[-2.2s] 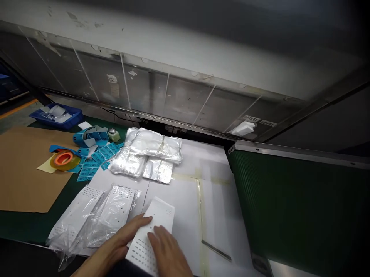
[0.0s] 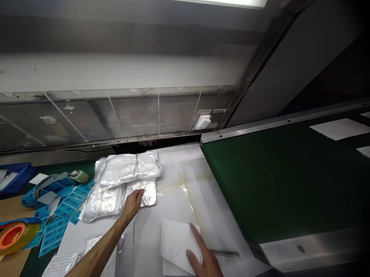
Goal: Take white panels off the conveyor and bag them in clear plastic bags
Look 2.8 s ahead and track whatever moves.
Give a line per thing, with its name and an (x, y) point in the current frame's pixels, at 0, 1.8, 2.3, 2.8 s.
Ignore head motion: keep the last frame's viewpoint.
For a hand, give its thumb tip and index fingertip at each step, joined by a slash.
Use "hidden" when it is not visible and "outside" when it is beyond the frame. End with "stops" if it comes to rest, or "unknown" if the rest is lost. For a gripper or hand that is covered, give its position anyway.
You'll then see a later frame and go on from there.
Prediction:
white perforated panel: (179, 245) (155, 267) outside outside
clear plastic bag: hidden (156, 218) (139, 230) hidden
left hand: (143, 191)/(144, 191) (136, 219)/(145, 218) (122, 233)/(130, 238) unknown

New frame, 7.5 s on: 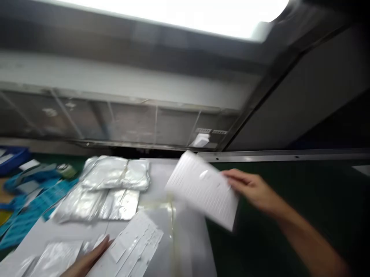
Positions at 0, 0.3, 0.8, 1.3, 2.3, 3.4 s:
white perforated panel: (202, 189) outside outside outside (138, 264) (139, 242)
left hand: (108, 240)/(123, 248) outside outside outside (124, 210)/(123, 211) (110, 202)/(110, 205)
right hand: (232, 181)/(225, 177) outside/(90, 267) outside outside (145, 273)/(152, 245) (141, 251)/(142, 246)

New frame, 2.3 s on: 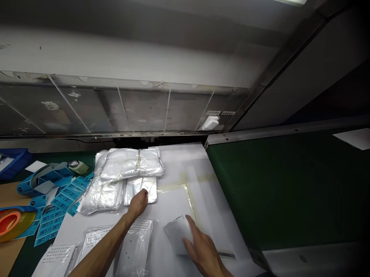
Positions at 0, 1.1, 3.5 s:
white perforated panel: (179, 234) (180, 217) outside
clear plastic bag: hidden (143, 201) (130, 230)
left hand: (150, 195)/(148, 196) (144, 188)/(144, 191) (105, 260)/(121, 242)
right hand: (187, 239)/(187, 218) (184, 223)/(181, 220) outside

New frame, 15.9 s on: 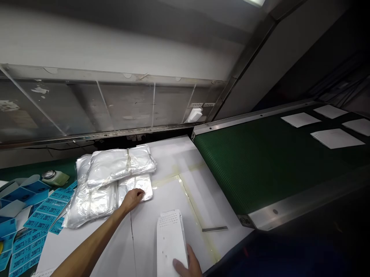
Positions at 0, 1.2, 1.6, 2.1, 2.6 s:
white perforated panel: (172, 242) (166, 206) (157, 226) (188, 233) outside
clear plastic bag: (136, 189) (125, 198) (174, 213) (155, 236) (152, 228)
left hand: (146, 192)/(143, 196) (115, 192)/(116, 194) (158, 244)/(157, 258) (153, 245)/(148, 246) (136, 245)/(146, 235)
right hand: (177, 255)/(179, 241) (170, 213)/(166, 209) (163, 259)/(158, 259) (194, 255)/(190, 247) outside

